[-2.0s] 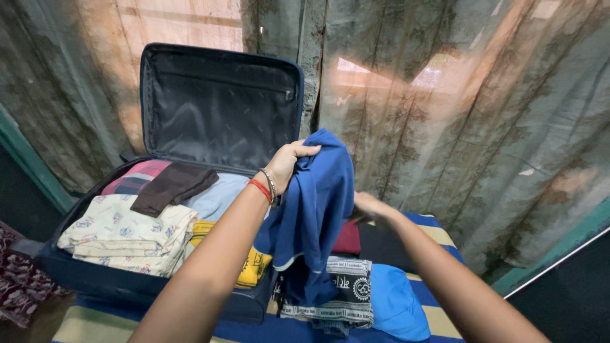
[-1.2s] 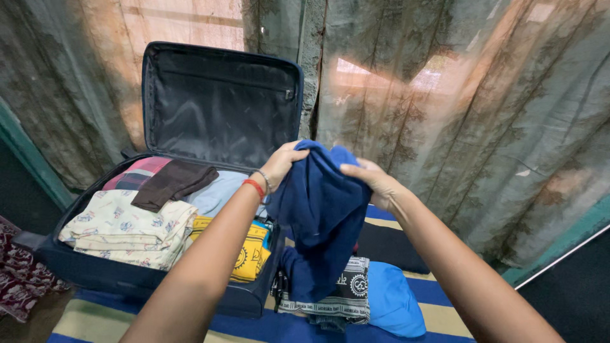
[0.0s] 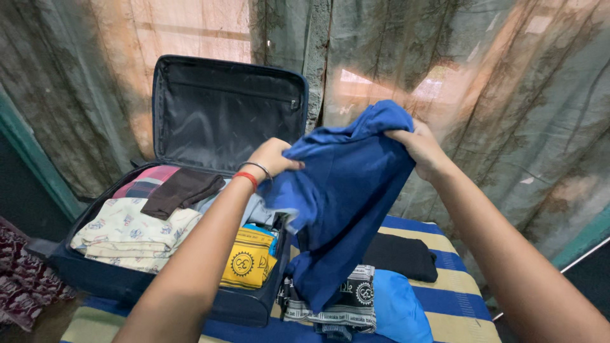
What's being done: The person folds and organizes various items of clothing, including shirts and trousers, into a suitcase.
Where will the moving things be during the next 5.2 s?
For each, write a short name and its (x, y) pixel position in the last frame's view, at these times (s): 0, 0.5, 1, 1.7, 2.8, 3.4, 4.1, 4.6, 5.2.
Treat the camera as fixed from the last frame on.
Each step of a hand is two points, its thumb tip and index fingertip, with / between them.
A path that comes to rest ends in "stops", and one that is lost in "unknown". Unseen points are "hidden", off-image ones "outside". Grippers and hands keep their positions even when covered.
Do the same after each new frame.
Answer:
navy blue shirt: (341, 191) (337, 194) (320, 218) (322, 224) (326, 201) (339, 191) (330, 224) (329, 220) (326, 208)
left hand: (302, 171)/(296, 161) (301, 160)/(304, 156) (307, 165)/(322, 168) (298, 151)/(315, 157) (285, 140)/(315, 178) (307, 138)/(298, 135) (306, 155)/(302, 161) (294, 143)/(301, 157) (286, 159)/(284, 155)
right hand: (386, 133)/(380, 124) (384, 136)/(379, 129) (313, 153)/(314, 138) (321, 164)/(325, 155) (343, 141)/(337, 143) (360, 128)/(359, 115) (353, 176)/(348, 170) (349, 159)/(343, 158) (344, 174)/(339, 150)

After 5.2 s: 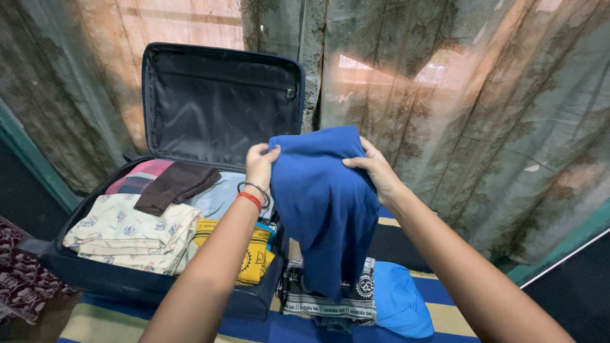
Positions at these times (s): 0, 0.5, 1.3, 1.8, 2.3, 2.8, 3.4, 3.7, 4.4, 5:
navy blue shirt: (325, 198) (332, 203) (325, 219) (324, 215) (322, 208) (326, 216) (328, 208) (336, 201) (332, 180) (308, 178)
left hand: (283, 148)/(281, 144) (312, 188)/(317, 179) (307, 178)/(314, 180) (300, 195)/(302, 185) (299, 174)/(300, 170) (293, 172)/(294, 165) (287, 167)/(289, 174) (299, 181)/(306, 186) (299, 177)/(330, 186) (278, 172)/(302, 165)
right hand: (344, 164)/(338, 138) (351, 149)/(346, 135) (347, 181)/(348, 169) (349, 186)/(352, 163) (350, 185)/(349, 178) (365, 160)/(352, 170) (346, 175)/(340, 171) (351, 168)/(343, 165) (353, 150)/(340, 151) (330, 178)/(320, 205)

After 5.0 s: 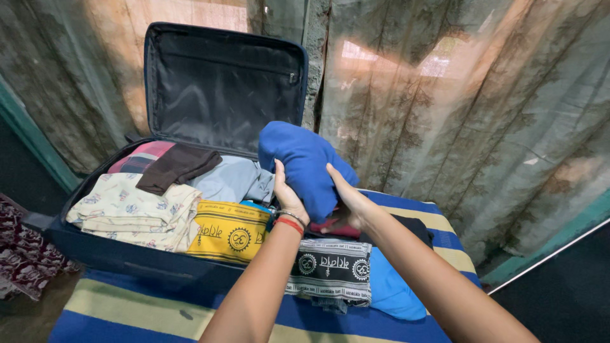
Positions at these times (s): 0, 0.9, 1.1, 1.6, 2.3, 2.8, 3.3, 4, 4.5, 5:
navy blue shirt: (305, 166) (319, 191) (327, 196) (377, 200) (404, 229) (398, 228) (402, 232) (411, 226) (399, 236) (399, 236)
left hand: (276, 159)/(300, 153) (292, 173)/(299, 182) (303, 174)/(303, 179) (340, 170)/(348, 176) (367, 211)/(368, 219) (364, 222)/(356, 217) (376, 221)/(359, 219) (401, 229)/(396, 209) (390, 230)/(379, 210) (358, 194)/(350, 179)
right hand: (328, 167)/(317, 194) (348, 182)/(345, 182) (357, 167)/(348, 176) (421, 170)/(409, 185) (436, 209)/(434, 212) (426, 231)/(426, 230) (426, 223)/(436, 220) (412, 231)/(416, 214) (408, 233)/(414, 218) (387, 193)/(397, 189)

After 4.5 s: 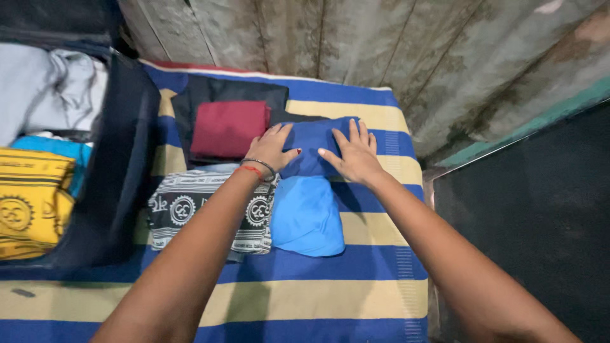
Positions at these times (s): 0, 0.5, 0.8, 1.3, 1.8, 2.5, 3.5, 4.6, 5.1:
left hand: (299, 151)/(288, 122) (218, 112)/(208, 85) (98, 92)/(90, 66) outside outside outside outside outside outside
right hand: (320, 155)/(334, 129) (268, 105)/(293, 93) (134, 86)/(170, 76) outside outside outside outside outside outside

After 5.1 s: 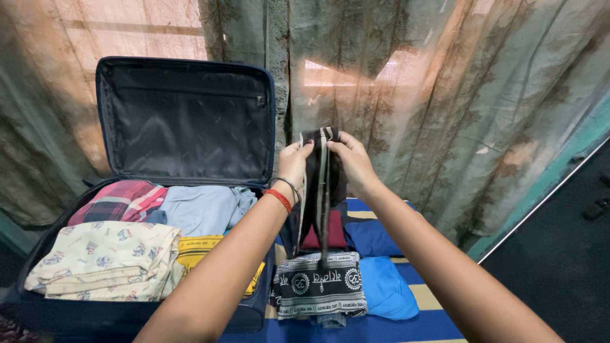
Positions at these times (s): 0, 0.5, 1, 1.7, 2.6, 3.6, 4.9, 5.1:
dark brown garment: (320, 186) (332, 203) (319, 194) (324, 202) (310, 204) (330, 197) (266, 189) (266, 187)
left hand: (313, 142)/(320, 143) (319, 148)/(329, 150) (290, 149)/(303, 149) (301, 167)/(316, 170) (279, 159)/(293, 158) (302, 172)/(306, 166) (234, 171)/(252, 172) (239, 169)/(258, 164)
right hand: (330, 145)/(323, 141) (328, 152)/(329, 151) (337, 154)/(353, 139) (338, 167)/(350, 162) (324, 185)/(333, 191) (331, 172)/(321, 162) (292, 201)/(297, 196) (297, 195)/(300, 180)

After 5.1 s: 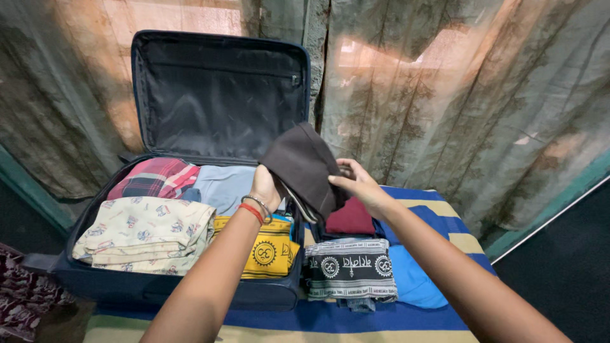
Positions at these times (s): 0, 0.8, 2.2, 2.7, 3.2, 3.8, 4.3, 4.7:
dark brown garment: (303, 171) (391, 181) (410, 258) (429, 264) (420, 267) (428, 267) (434, 258) (429, 258)
left hand: (274, 151)/(293, 147) (340, 155)/(360, 177) (388, 249)/(382, 250) (408, 252)/(398, 254) (389, 261)/(377, 258) (398, 259)/(385, 251) (428, 256)/(422, 237) (430, 258)/(418, 237)
right hand: (333, 180)/(336, 166) (423, 171)/(427, 153) (432, 259)/(423, 257) (450, 265)/(441, 260) (444, 258)/(438, 251) (453, 258)/(449, 250) (436, 257)/(434, 236) (434, 260)/(435, 237)

